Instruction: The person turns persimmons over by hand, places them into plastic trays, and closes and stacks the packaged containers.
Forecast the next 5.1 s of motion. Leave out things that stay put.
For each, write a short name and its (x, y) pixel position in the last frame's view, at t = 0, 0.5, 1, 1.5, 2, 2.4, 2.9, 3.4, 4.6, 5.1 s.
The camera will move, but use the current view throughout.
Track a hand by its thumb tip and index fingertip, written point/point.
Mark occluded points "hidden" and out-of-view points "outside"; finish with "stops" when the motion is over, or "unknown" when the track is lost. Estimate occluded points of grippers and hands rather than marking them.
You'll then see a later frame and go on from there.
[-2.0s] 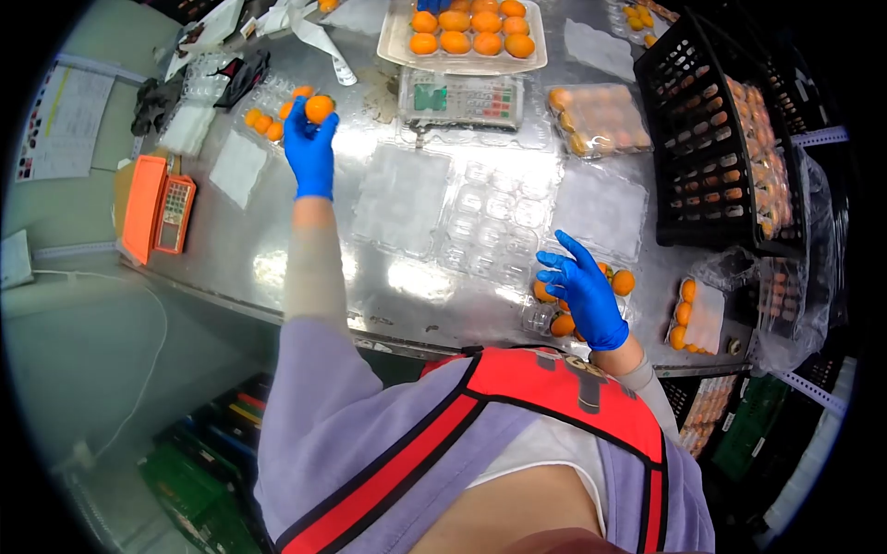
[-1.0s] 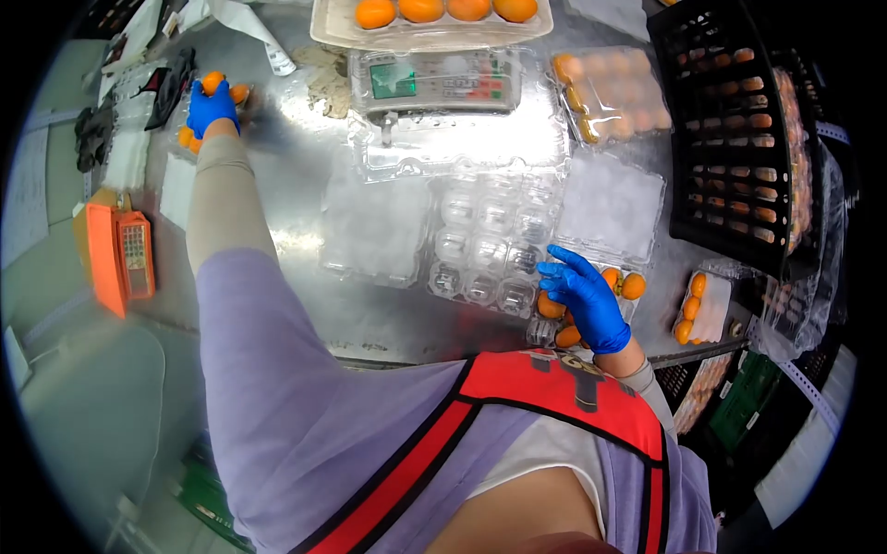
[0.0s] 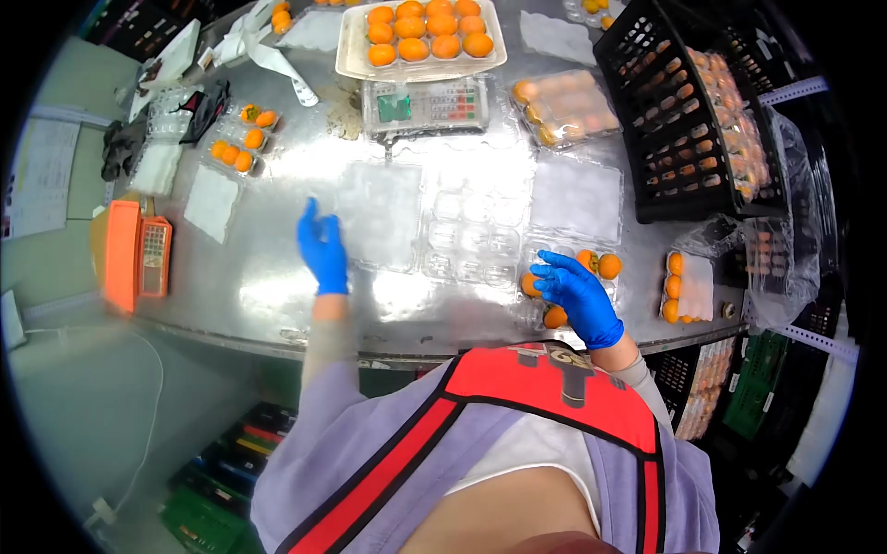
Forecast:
left hand: (336, 218)/(316, 201) (420, 240)/(401, 208) (434, 261)/(417, 227) (306, 159)/(288, 147) (369, 253)/(364, 237) (417, 269)/(415, 252) (485, 337)/(492, 326) (488, 333)/(492, 320) stops
right hand: (560, 273)/(544, 258) (646, 309)/(654, 296) (634, 324)/(642, 311) (634, 324)/(641, 312) (634, 326)/(640, 313) (635, 326)/(640, 313) (635, 326)/(640, 313) (634, 326)/(640, 314) (625, 334)/(627, 320) (626, 323)/(629, 303)

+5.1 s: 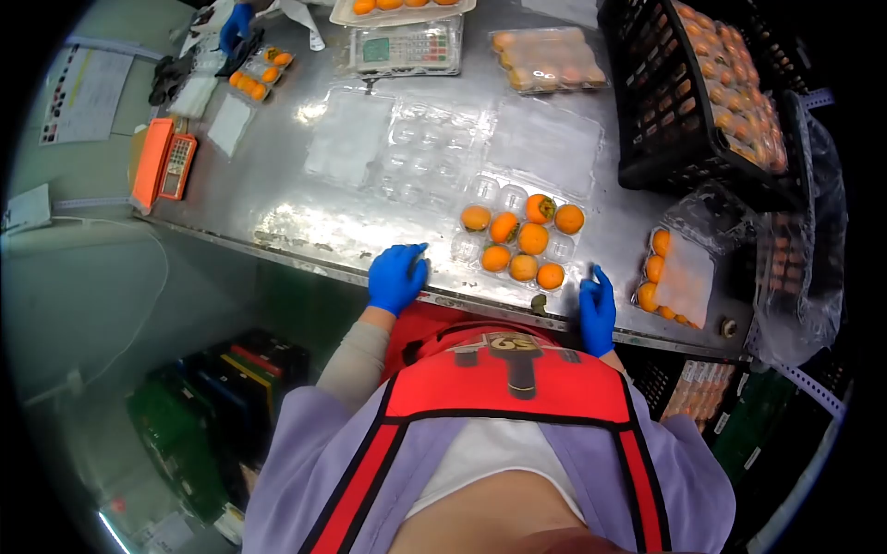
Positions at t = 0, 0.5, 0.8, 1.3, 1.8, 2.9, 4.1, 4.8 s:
orange persimmon: (496, 259) (496, 259) (496, 259) (500, 253) (488, 254) (500, 226) (489, 217) (403, 143)
left hand: (424, 263)/(424, 247) (424, 261)/(424, 245) (424, 262)/(422, 246) (424, 261)/(422, 247) (462, 276)/(468, 233) (492, 258)/(469, 178) (480, 246)/(459, 159) (373, 142)/(410, 122)
right hand: (585, 291)/(593, 271) (588, 233)/(588, 217) (551, 240)/(561, 208) (498, 266)/(503, 235) (483, 276)/(493, 238) (502, 252)/(522, 175) (484, 249)/(516, 163) (499, 215)/(515, 154)

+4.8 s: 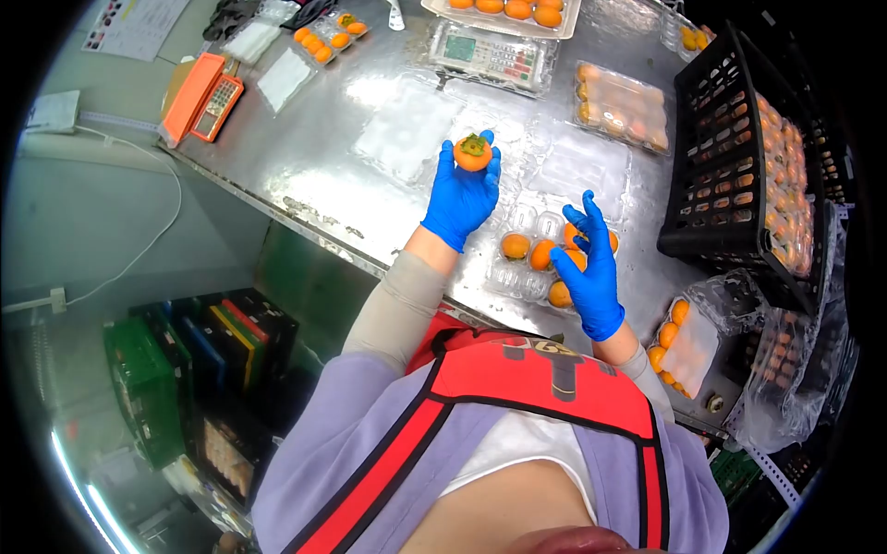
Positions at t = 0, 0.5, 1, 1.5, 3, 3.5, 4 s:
orange persimmon: (345, 19) (345, 19) (345, 19) (345, 19) hidden hidden (370, 38)
orange persimmon: (473, 152) (498, 164) (520, 182) (547, 203) (534, 181) (550, 165) (545, 166)
clear clamshell tray of persimmons: (308, 53) (308, 53) (308, 53) (308, 53) (308, 53) (313, 50) (331, 70)
left hand: (444, 143)/(487, 134) (485, 167)/(487, 133) (526, 205)/(506, 134) (546, 234)/(533, 161) (368, 92)/(348, 67) (355, 66)/(342, 61) (370, 96)/(362, 94)
right hand: (556, 255)/(586, 200) (550, 254)/(571, 200) (547, 257)/(565, 204) (556, 216)/(559, 179) (541, 197)/(550, 167) (557, 178)/(564, 159) (553, 179)/(558, 158)

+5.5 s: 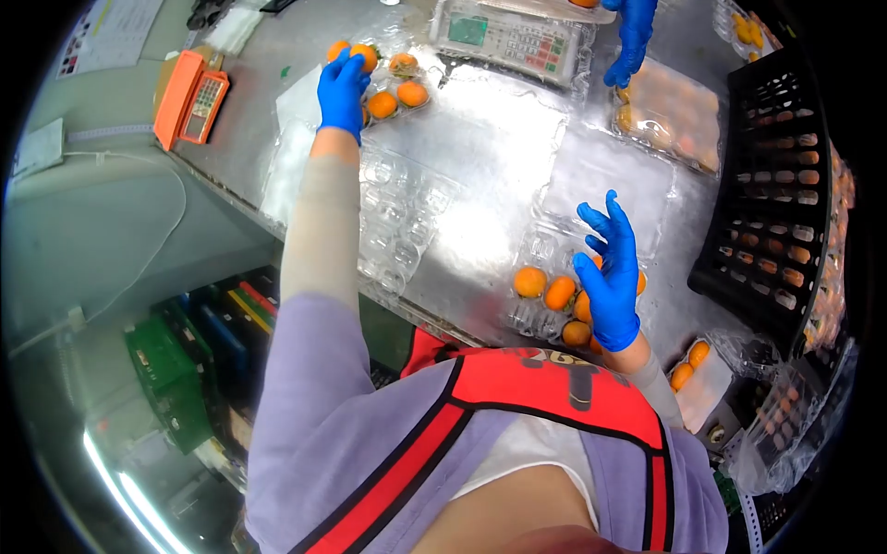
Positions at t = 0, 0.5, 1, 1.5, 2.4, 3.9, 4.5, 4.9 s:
orange persimmon: (403, 65) (403, 65) (405, 67) (404, 66) (376, 39) (365, 53) stops
orange persimmon: (363, 58) (396, 45) (396, 45) (396, 45) (365, 26) (350, 41) stops
orange persimmon: (560, 292) (560, 292) (560, 292) (560, 292) (560, 292) (534, 267) (543, 297) (550, 275)
clear clamshell tray of persimmons: (344, 94) (344, 94) (344, 94) (344, 94) (328, 77) (317, 97) stops
left hand: (358, 58)/(351, 54) (400, 47)/(382, 34) (400, 81)/(390, 72) (415, 98)/(404, 76) (396, 73)/(374, 40) (534, 285)/(549, 245) (495, 284)/(564, 268) (508, 246)/(574, 261)
right hand: (581, 260)/(611, 200) (599, 247)/(625, 195) (613, 267)/(637, 218) (600, 279)/(618, 228) (595, 279)/(605, 232) (624, 302)/(624, 283) (600, 332)/(605, 294) (588, 331)/(624, 292)

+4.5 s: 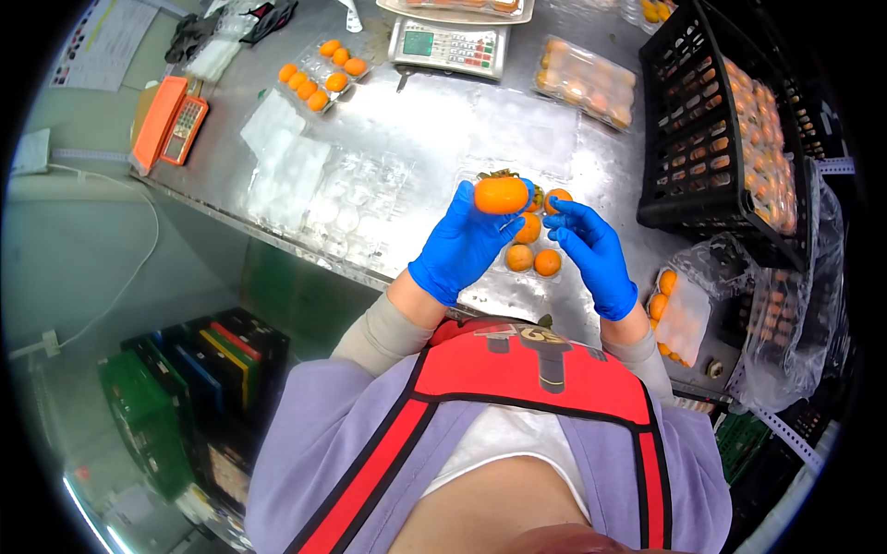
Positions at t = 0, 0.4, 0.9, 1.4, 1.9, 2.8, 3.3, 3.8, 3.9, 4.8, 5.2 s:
orange persimmon: (500, 194) (503, 183) (534, 177) (527, 183) (499, 168) (493, 219) stops
orange persimmon: (482, 200) (482, 200) (482, 200) (482, 200) (482, 200) (462, 215) (481, 199) (515, 194) (522, 195) stops
left hand: (459, 181)/(513, 178) (465, 168)/(520, 175) (495, 193)/(524, 207) (524, 215)/(519, 156) (504, 196)/(481, 143) (463, 236)/(455, 195) (476, 215)/(473, 183) (499, 205)/(497, 176) (462, 180)/(459, 156) (527, 223)/(483, 133) (528, 229)/(477, 133)
right hand: (560, 236)/(555, 204) (545, 215)/(562, 167) (526, 204)/(547, 151) (523, 209)/(541, 153) (548, 195)/(546, 163) (509, 210)/(506, 199) (553, 208)/(554, 178) (510, 217)/(517, 164) (516, 217)/(530, 158) (540, 218)/(567, 144) (533, 212)/(541, 145)

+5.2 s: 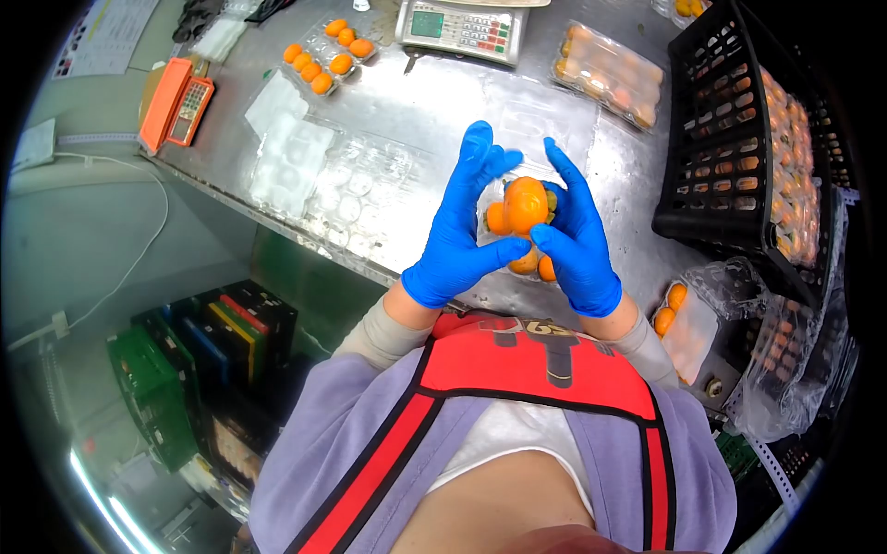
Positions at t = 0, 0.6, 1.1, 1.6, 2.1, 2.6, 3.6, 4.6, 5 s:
orange persimmon: (527, 205) (528, 202) (503, 188) (518, 196) (506, 186) (479, 166) (326, 68) (340, 62) (340, 62)
left hand: (527, 246)/(477, 137) (523, 229)/(508, 146) (511, 209)/(496, 145) (525, 223)/(502, 137) (506, 225)/(494, 143) (442, 155)/(495, 138) (340, 68)/(316, 65) (394, 68)/(381, 48) (549, 270)/(556, 243)
right hand: (533, 231)/(550, 151) (526, 230)/(567, 154) (543, 213)/(566, 149) (584, 165)/(614, 116) (562, 182)/(582, 133) (552, 183)/(566, 136) (614, 177)/(617, 157) (593, 242)/(601, 215) (591, 269)/(604, 238)

